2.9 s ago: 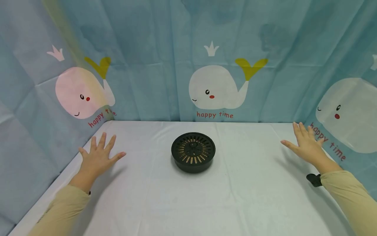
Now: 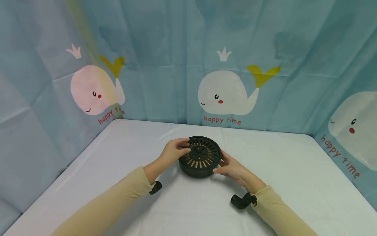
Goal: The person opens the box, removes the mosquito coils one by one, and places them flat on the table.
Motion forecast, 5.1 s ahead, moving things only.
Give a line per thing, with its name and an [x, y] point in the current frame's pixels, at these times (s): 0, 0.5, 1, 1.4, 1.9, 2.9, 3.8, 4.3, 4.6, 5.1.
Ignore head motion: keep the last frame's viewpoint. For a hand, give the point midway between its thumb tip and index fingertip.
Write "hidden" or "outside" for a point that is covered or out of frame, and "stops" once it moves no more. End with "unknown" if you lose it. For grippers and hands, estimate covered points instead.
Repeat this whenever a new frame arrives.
left hand: [186, 145] [196, 144] stops

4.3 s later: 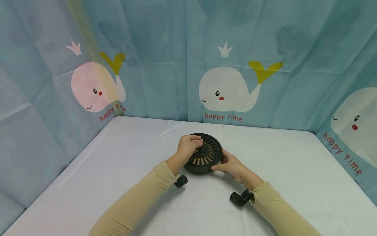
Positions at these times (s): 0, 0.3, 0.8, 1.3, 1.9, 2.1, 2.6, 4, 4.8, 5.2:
black slotted round lid: [201, 150] [201, 150] [200, 150] [203, 149] [190, 147] [183, 147] [170, 147] [141, 152] [137, 154] [138, 155]
left hand: [199, 141] [199, 140] [198, 141] [198, 136] [182, 135] [177, 135] [163, 134] [134, 141] [129, 143] [131, 145]

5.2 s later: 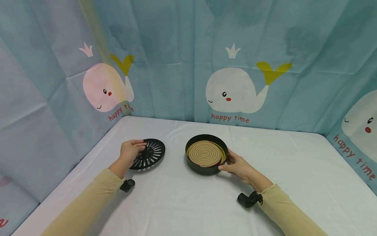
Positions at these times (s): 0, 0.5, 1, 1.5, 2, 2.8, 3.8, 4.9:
left hand: [138, 144] [139, 146] [134, 144] [140, 142] [164, 144] [187, 150] stops
right hand: [218, 158] [218, 158] [218, 157] [224, 153] [226, 142] [218, 144] [215, 144] [210, 140]

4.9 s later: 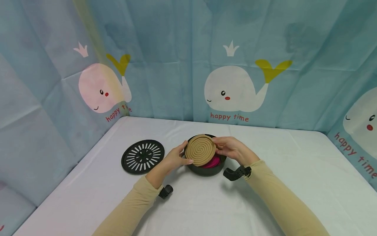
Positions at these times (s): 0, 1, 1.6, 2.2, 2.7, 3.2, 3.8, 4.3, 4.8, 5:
tan mosquito coil: [201, 150] [210, 146] [233, 134] [242, 134] [241, 138] stops
right hand: [209, 140] [218, 140] [242, 131] [249, 133] [247, 139] [255, 143] [261, 146] [254, 143] [230, 142] [223, 142]

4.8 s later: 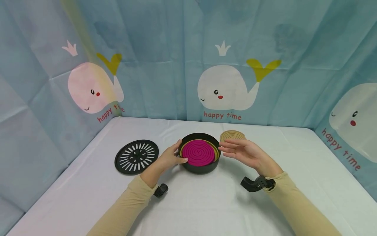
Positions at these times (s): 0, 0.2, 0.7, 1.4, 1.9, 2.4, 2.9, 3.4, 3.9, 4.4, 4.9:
right hand: [224, 140] [217, 140] [212, 139] [210, 139] [210, 137] [205, 139] [208, 141] [206, 134] [201, 132] [201, 128] [199, 134]

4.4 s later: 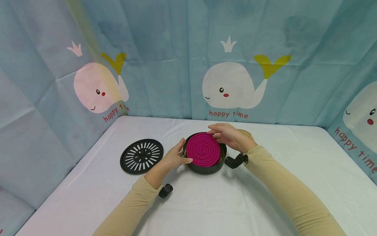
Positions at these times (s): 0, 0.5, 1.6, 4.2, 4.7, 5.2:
magenta mosquito coil: [203, 149] [204, 149] [220, 139] hidden [278, 137] [275, 139]
right hand: [206, 128] [204, 134] [225, 130] unknown

